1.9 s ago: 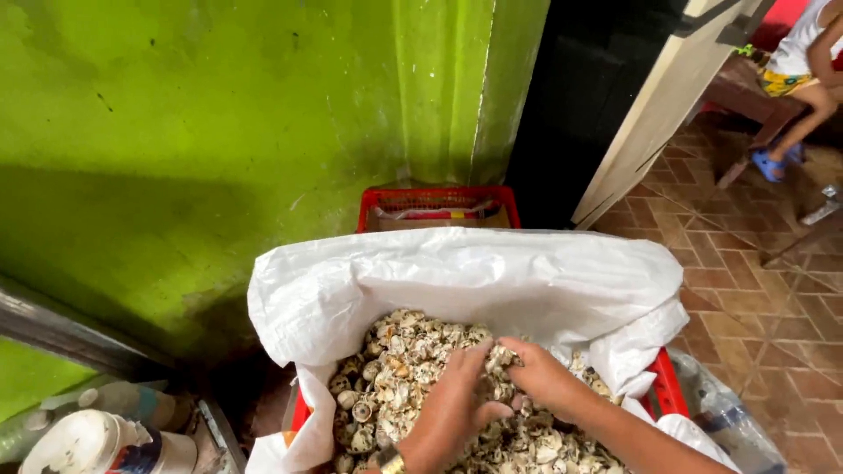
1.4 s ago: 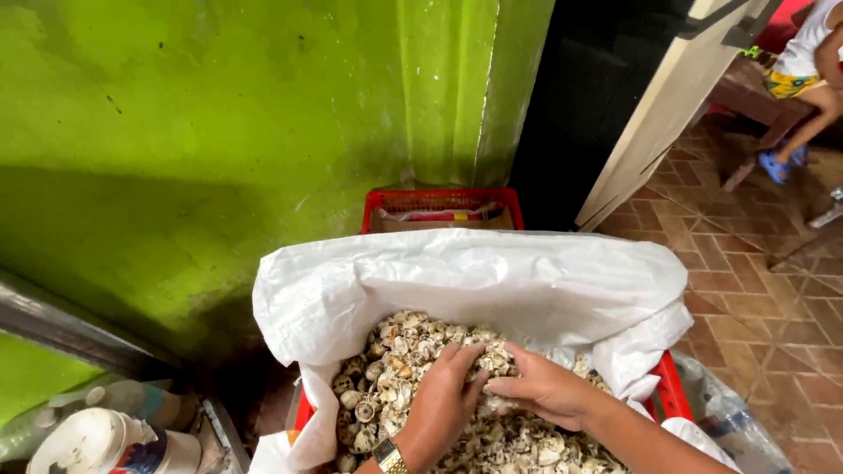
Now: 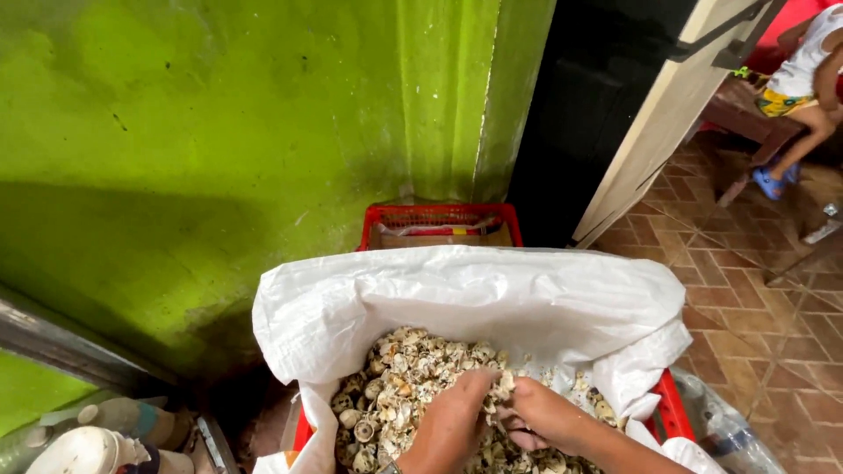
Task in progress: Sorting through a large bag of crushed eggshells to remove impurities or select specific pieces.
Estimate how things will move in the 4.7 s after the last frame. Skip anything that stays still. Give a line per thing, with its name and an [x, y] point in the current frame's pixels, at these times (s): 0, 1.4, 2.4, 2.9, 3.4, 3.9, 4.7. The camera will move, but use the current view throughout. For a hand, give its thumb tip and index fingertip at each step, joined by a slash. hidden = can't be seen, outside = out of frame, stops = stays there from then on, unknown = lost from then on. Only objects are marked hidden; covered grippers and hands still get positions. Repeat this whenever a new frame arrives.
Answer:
handful of crushed eggshells: [499, 390] [475, 381] [484, 380] [492, 381] [498, 383] [503, 398] [504, 388]
left hand: [471, 404]/[495, 378] [479, 371]/[476, 390] [487, 386]/[488, 403] [492, 391]/[496, 405] [481, 394]/[491, 410] [500, 394]/[465, 432] [487, 378]/[509, 384]
right hand: [499, 397]/[510, 427] [481, 400]/[469, 378] [485, 393]/[477, 389] [510, 378]/[483, 360] [516, 354]/[489, 363] [502, 369]/[504, 391] [520, 385]/[505, 389]

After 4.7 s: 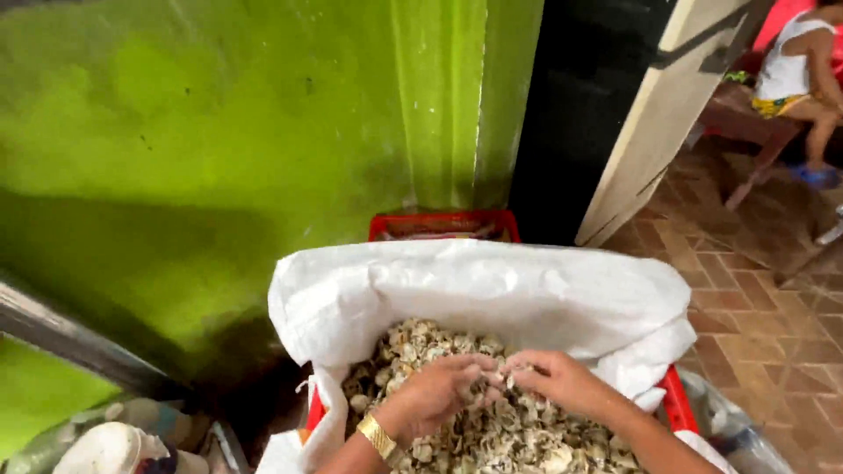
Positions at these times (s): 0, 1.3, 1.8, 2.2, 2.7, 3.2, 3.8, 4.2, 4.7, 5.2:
handful of crushed eggshells: [498, 378] [525, 385] [495, 365] [439, 372] [466, 365] [483, 364] [480, 373] [479, 355] [491, 362] [486, 357]
left hand: [480, 368]/[502, 373] [532, 389]/[537, 401] [486, 358]/[493, 378] [443, 371]/[454, 371] [461, 372]/[478, 362] [488, 362]/[475, 392] [481, 386]/[481, 386] [488, 364]/[488, 349] [472, 361]/[484, 365] [458, 349]/[473, 365]
right hand: [513, 375]/[499, 380] [529, 390]/[535, 404] [519, 369]/[509, 369] [476, 425]/[445, 381] [515, 360]/[524, 370] [584, 374]/[585, 388] [591, 420]/[582, 425] [475, 366]/[467, 370] [500, 355]/[481, 361] [486, 363]/[475, 350]

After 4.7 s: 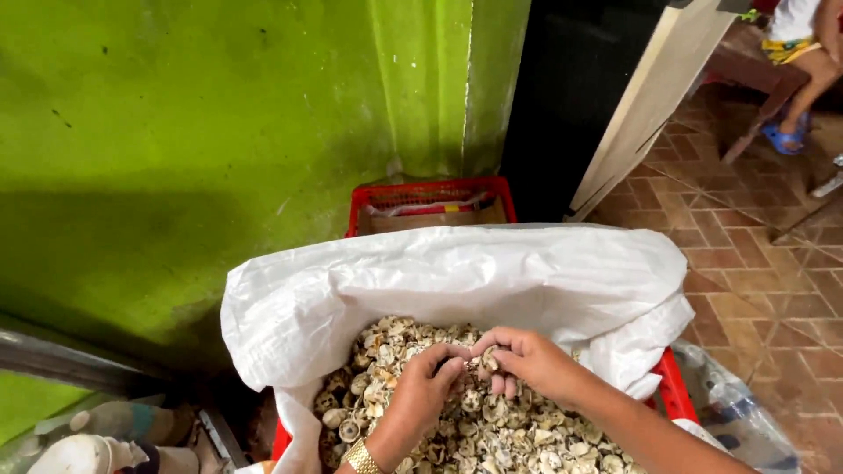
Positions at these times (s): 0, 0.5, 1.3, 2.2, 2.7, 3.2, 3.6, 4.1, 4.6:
handful of crushed eggshells: [482, 361] [477, 357] [470, 366] [468, 364] [464, 364] [452, 377] [454, 377] [454, 374] [453, 365]
left hand: [461, 361]/[475, 365] [445, 349]/[462, 367] [455, 368]/[466, 379] [461, 365]/[468, 366] [455, 359]/[459, 373] [440, 342]/[480, 359] [447, 347]/[478, 368] [454, 363]/[472, 372] [448, 358]/[462, 374]
right hand: [492, 354]/[472, 360] [477, 365]/[465, 348] [482, 345]/[460, 350] [473, 370]/[458, 352] [470, 375]/[454, 378] [464, 381]/[439, 354] [458, 372]/[452, 386] [455, 378]/[443, 373] [472, 377]/[448, 343]

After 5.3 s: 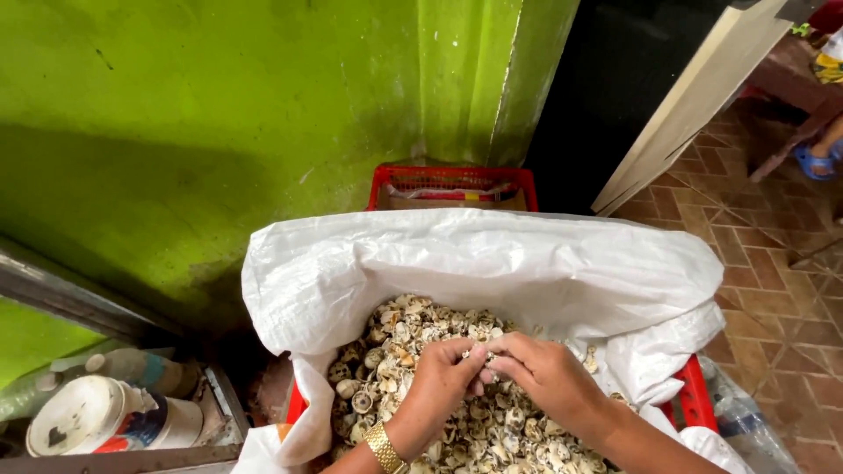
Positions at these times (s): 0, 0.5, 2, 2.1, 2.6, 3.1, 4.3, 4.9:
handful of crushed eggshells: [482, 353] [486, 352] [497, 350] [502, 352] [489, 347] [479, 344] [466, 349] [494, 352]
left hand: [487, 351]/[498, 364] [488, 352]/[504, 348] [497, 357]/[503, 328] [504, 354]/[503, 332] [460, 344]/[472, 362] [463, 339]/[481, 321] [451, 323]/[472, 336] [483, 362]/[489, 353]
right hand: [491, 367]/[477, 354] [492, 364]/[477, 335] [497, 347]/[494, 366] [498, 349]/[485, 358] [497, 360]/[493, 386] [484, 402]/[477, 397] [493, 386]/[493, 389] [497, 354]/[480, 364]

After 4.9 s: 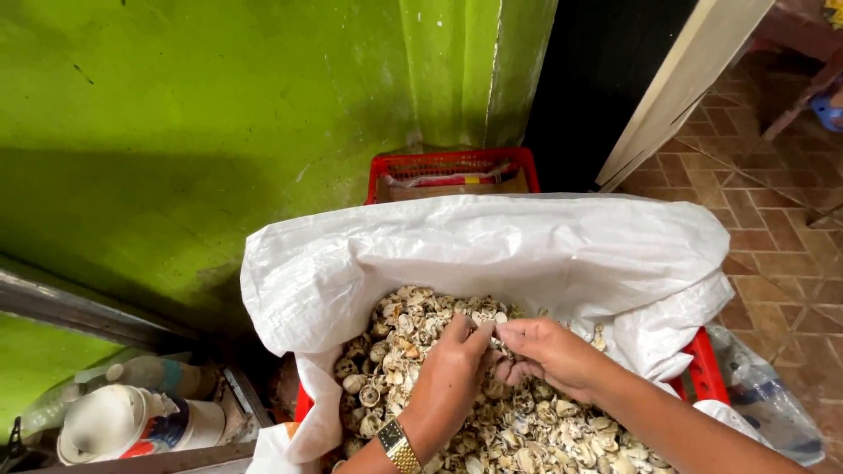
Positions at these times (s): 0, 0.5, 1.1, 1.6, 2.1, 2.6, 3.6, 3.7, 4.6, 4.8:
handful of crushed eggshells: [497, 337] [487, 330] [487, 333] [488, 331] [486, 332] [487, 335] [480, 340] [481, 341] [493, 360] [482, 341]
left hand: [486, 348]/[491, 338] [475, 325]/[458, 355] [478, 331]/[469, 332] [471, 329]/[486, 317] [483, 337]/[479, 328] [502, 347]/[496, 312] [486, 338]/[493, 345] [481, 342]/[490, 334] [496, 343]/[511, 350] [487, 335]/[494, 348]
right hand: [500, 339]/[483, 350] [507, 349]/[501, 322] [504, 339]/[510, 354] [503, 329]/[497, 340] [501, 331]/[493, 336] [494, 339]/[500, 343] [490, 338]/[484, 348] [489, 345]/[474, 315] [494, 332]/[505, 352] [495, 335]/[475, 317]

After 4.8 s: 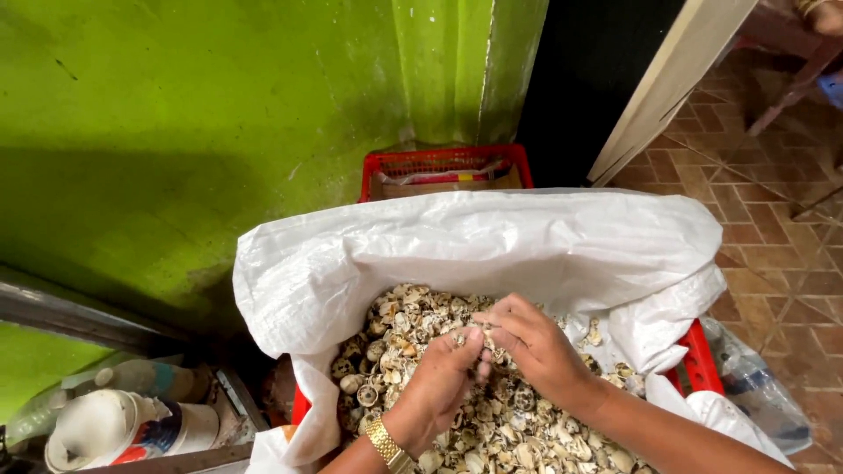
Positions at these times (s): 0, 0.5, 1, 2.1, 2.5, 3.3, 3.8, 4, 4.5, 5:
handful of crushed eggshells: [479, 338] [490, 347] [490, 336] [482, 336] [483, 343] [482, 334] [502, 334] [498, 332] [484, 339] [488, 335]
left hand: [484, 332]/[492, 345] [492, 336]/[499, 375] [472, 336]/[488, 326] [467, 331]/[486, 340] [464, 314]/[458, 357] [466, 330]/[486, 331] [452, 311]/[451, 346] [444, 308]/[466, 333] [463, 322]/[480, 330] [453, 319]/[455, 344]
right hand: [492, 332]/[472, 314] [496, 328]/[501, 353] [506, 326]/[493, 326] [496, 339]/[479, 343] [492, 330]/[518, 353] [500, 329]/[490, 342] [500, 331]/[485, 343] [497, 343]/[483, 346] [496, 335]/[475, 335] [497, 327]/[497, 344]

